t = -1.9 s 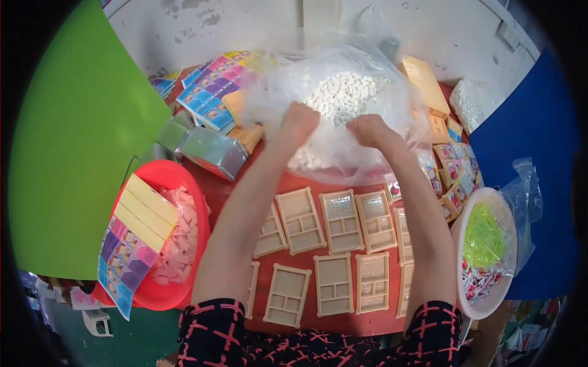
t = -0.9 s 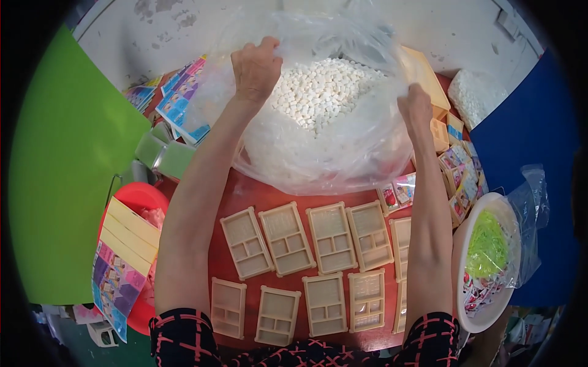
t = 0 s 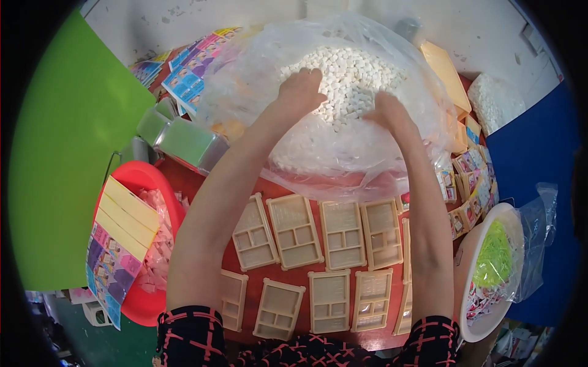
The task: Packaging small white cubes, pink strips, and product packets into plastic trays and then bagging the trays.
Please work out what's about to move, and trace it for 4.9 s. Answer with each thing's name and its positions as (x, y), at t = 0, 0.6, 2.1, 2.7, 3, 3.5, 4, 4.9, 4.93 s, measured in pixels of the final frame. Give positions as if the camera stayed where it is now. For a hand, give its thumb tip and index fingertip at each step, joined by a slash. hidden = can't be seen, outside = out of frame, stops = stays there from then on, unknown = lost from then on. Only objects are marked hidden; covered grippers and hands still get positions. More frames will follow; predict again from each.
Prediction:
large clear plastic bag of white cubes: (333, 106) (337, 117) stops
handful of white cubes: hidden (322, 91) hidden hidden (378, 218) (383, 225) (389, 233) stops
handful of white cubes: hidden (376, 88) hidden hidden (423, 234) stops
beige compartment tray: (382, 234) (382, 234) (382, 234) (377, 242) (375, 235) (386, 250) stops
left hand: (320, 97)/(320, 82) (325, 71)/(323, 74) (389, 202)/(394, 195) (386, 212)/(389, 182) (382, 204)/(388, 179) (404, 231)/(403, 199) (331, 95)/(332, 86) (313, 69)/(321, 75) (315, 69)/(321, 75)
right hand: (363, 119)/(373, 102) (375, 70)/(369, 78) (417, 219)/(421, 213) (397, 210)/(418, 195) (401, 306)/(428, 283) (387, 309)/(422, 286) (352, 95)/(357, 84) (380, 71)/(365, 77) (377, 72)/(363, 78)

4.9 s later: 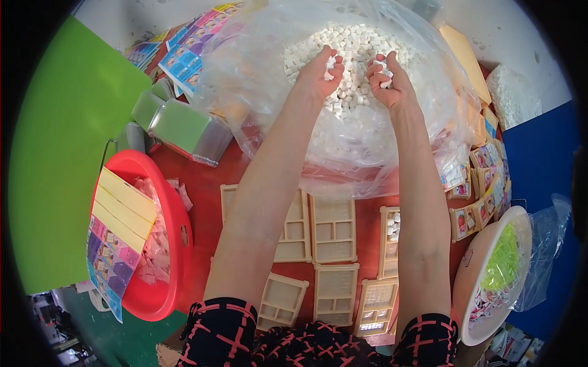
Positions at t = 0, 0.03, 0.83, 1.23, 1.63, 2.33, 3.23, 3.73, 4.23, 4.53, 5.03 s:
handful of white cubes: (331, 67) (330, 67) hidden hidden hidden hidden hidden (294, 226) stops
handful of white cubes: (383, 73) (381, 74) (339, 172) (333, 195) (333, 201) (332, 206) (337, 222) (340, 231) stops
left hand: (322, 46)/(330, 52) (323, 46)/(331, 52) (300, 177)/(294, 170) (306, 198)/(305, 191) (313, 204)/(313, 195) (312, 210)/(318, 198) (325, 222)/(320, 190) (295, 200)/(305, 182) (276, 196)/(283, 190) (254, 183)/(261, 177) (288, 176)/(294, 170)
right hand: (395, 51)/(378, 56) (392, 52)/(376, 58) (319, 178)/(325, 179) (325, 193)/(335, 184) (326, 200)/(333, 192) (330, 207)/(328, 199) (315, 235)/(323, 184) (349, 213)/(340, 186) (358, 245)/(357, 244) (360, 246)/(357, 244) (354, 213)/(354, 210)

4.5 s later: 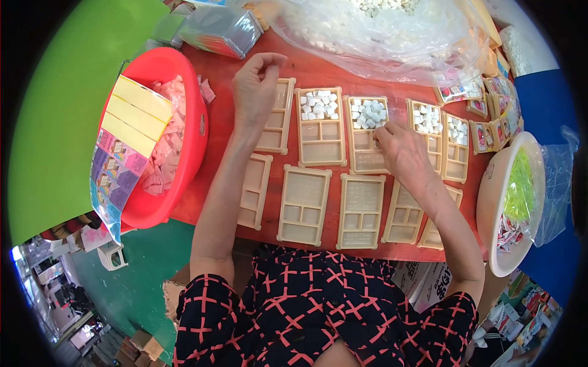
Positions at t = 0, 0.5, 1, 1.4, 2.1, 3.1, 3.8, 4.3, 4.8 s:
beige compartment tray: (276, 117) (276, 117) (276, 117) (276, 117) (276, 117) (276, 117) (267, 98) (272, 100) (278, 102)
left hand: (280, 67)/(287, 62) (316, 57)/(321, 52) (362, 16)/outside outside outside (251, 160)/(248, 148) (278, 161)/(278, 144) (287, 172)/(290, 158) (293, 169)/(292, 146)
right hand: (386, 141)/(383, 137) (380, 99)/(380, 96) (373, 3)/outside outside outside (254, 80)/(259, 71) (270, 73)/(267, 60) (262, 77)/(263, 54) (259, 77)/(259, 55)

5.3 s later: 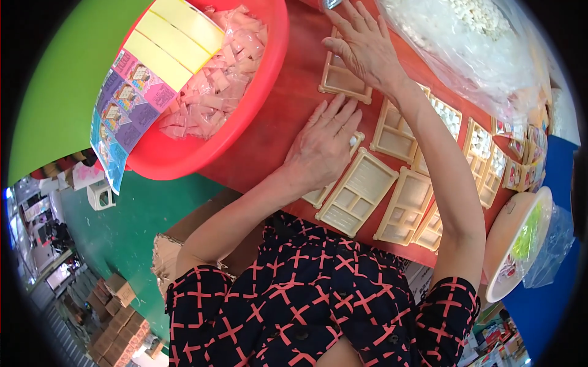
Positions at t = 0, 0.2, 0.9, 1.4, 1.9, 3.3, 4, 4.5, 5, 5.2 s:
handful of white cubes: hidden hidden hidden hidden outside hidden hidden hidden hidden (373, 170)
handful of white cubes: hidden hidden hidden hidden (489, 16) (416, 174) (417, 176) (421, 178) stops
left hand: (343, 144)/(355, 113) (345, 142)/(353, 102) (344, 80)/(348, 56) (467, 8)/(462, 2) outside (382, 156)/(392, 146) (371, 173)/(380, 153) (388, 196)/(388, 145) unknown
right hand: (325, 35)/(334, 6) (361, 71)/(359, 47) (352, 106)/(343, 99) (482, 22)/(488, 21) (483, 4)/(482, 5) (408, 166)/(416, 165) (410, 185)/(418, 174) (381, 204)/(422, 163) (440, 193)/(446, 186) (445, 186)/(451, 181)

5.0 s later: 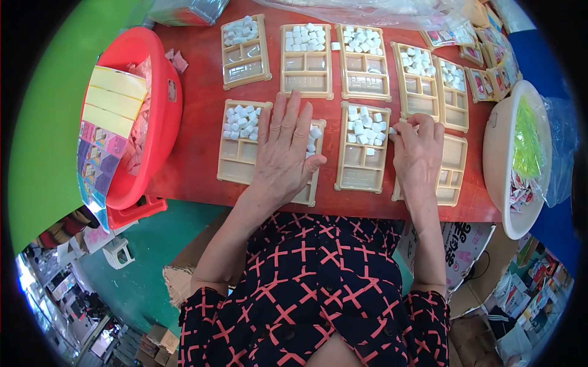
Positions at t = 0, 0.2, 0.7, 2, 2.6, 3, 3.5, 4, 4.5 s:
handful of white cubes: hidden (299, 136) (286, 130) (299, 138) stops
handful of white cubes: hidden hidden hidden hidden hidden hidden (466, 23) (454, 136) hidden
right hand: (400, 135)/(401, 125) (399, 125)/(402, 116) (382, 152)/(379, 145) outside outside unknown

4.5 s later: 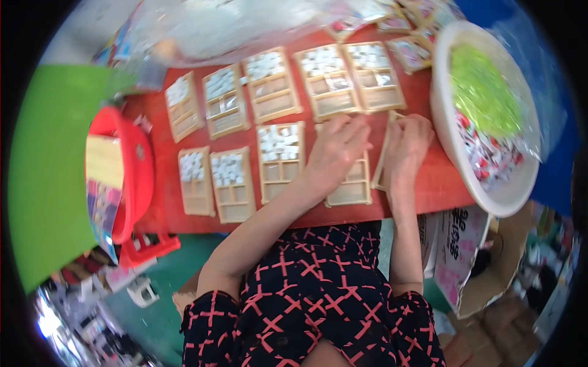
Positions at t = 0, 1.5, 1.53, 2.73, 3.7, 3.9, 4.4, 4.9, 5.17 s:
beige compartment tray: (388, 154) (399, 168) stops
clear bag of green plastic sticks: (489, 92) (489, 92) (489, 92) (489, 92) (489, 92) (489, 92) (489, 92) (493, 86) (490, 75)
left hand: (363, 146)/(366, 132) (362, 163)/(361, 116) (358, 161)/(356, 115) (271, 198)/(273, 185) (466, 221)/(474, 224) (464, 277)/(471, 261) (440, 274)/(447, 275) (509, 101)/(504, 97) (474, 119)/(470, 111)
right hand: (396, 123)/(400, 125) (428, 131)/(423, 115) (426, 133)/(422, 118) (366, 143)/(359, 137) (411, 276)/(432, 224) (438, 277)/(438, 258) unknown

